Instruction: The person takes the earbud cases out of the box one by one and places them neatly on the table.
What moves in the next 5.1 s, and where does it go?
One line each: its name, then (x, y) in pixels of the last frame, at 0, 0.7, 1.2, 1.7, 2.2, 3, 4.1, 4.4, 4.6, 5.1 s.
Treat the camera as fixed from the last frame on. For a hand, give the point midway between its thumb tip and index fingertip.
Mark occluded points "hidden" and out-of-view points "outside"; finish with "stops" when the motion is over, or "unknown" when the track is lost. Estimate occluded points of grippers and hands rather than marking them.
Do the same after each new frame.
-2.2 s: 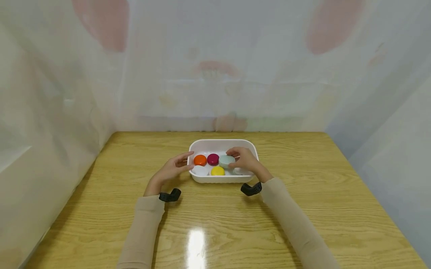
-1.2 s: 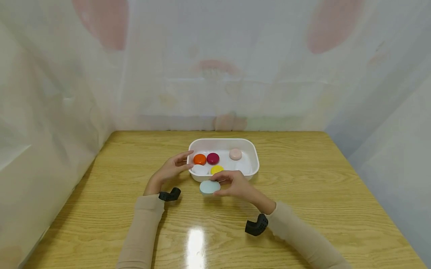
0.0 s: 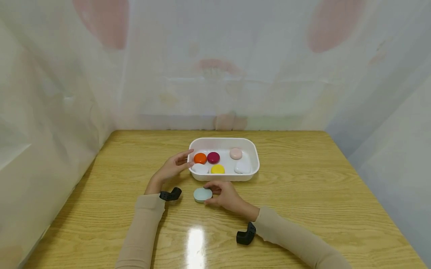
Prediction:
white oval earbud case: (200, 170) (200, 170) (200, 170) (200, 170) (200, 169) (202, 166) (218, 168) (220, 176) (221, 180) (225, 190)
right hand: (202, 196) (204, 186) (204, 165) (199, 167) (199, 170) (201, 168) (219, 171) (221, 178) (223, 182) (225, 191)

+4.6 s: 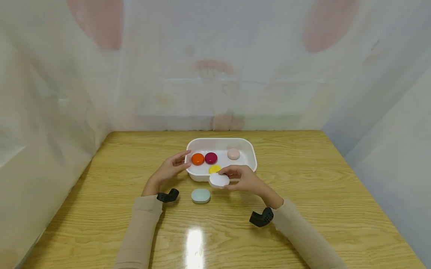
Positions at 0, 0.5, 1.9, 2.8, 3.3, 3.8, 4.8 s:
white oval earbud case: (219, 180) (222, 190) (220, 194) stops
right hand: (220, 182) (223, 192) (221, 195) (222, 169) (214, 168) (213, 170) (216, 163)

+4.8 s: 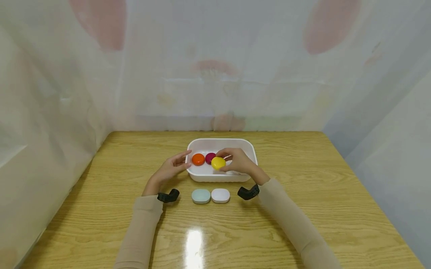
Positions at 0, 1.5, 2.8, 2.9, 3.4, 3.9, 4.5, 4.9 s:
yellow round earbud case: (218, 163) (240, 192) (239, 196) stops
right hand: (217, 163) (239, 193) (240, 191) (239, 189) (231, 178) (220, 166) (212, 158) (209, 157)

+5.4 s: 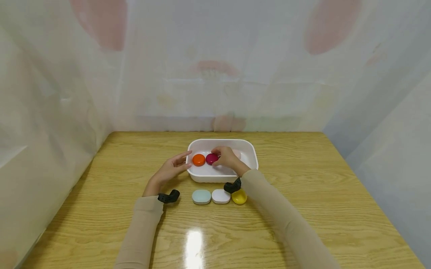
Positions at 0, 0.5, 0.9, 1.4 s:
right hand: (210, 159) (210, 158) (210, 155) (219, 157)

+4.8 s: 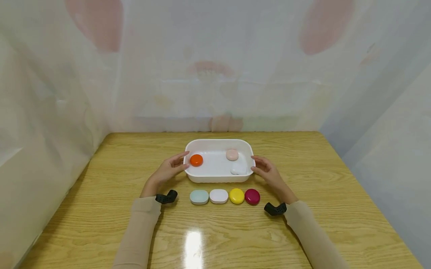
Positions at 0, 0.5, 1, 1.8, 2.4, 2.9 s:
white rectangular earbud case: (238, 170) (238, 170) (238, 170) (238, 170) (238, 167) (234, 161)
left hand: (187, 159) (195, 155) (226, 160) (238, 168) (237, 167) (232, 161)

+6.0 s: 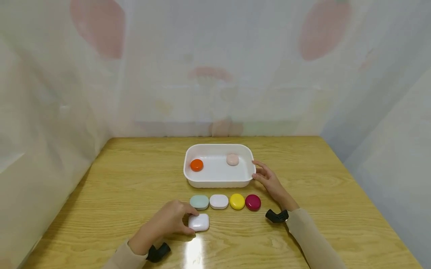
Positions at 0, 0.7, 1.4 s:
left hand: (195, 227) (188, 190) (202, 161)

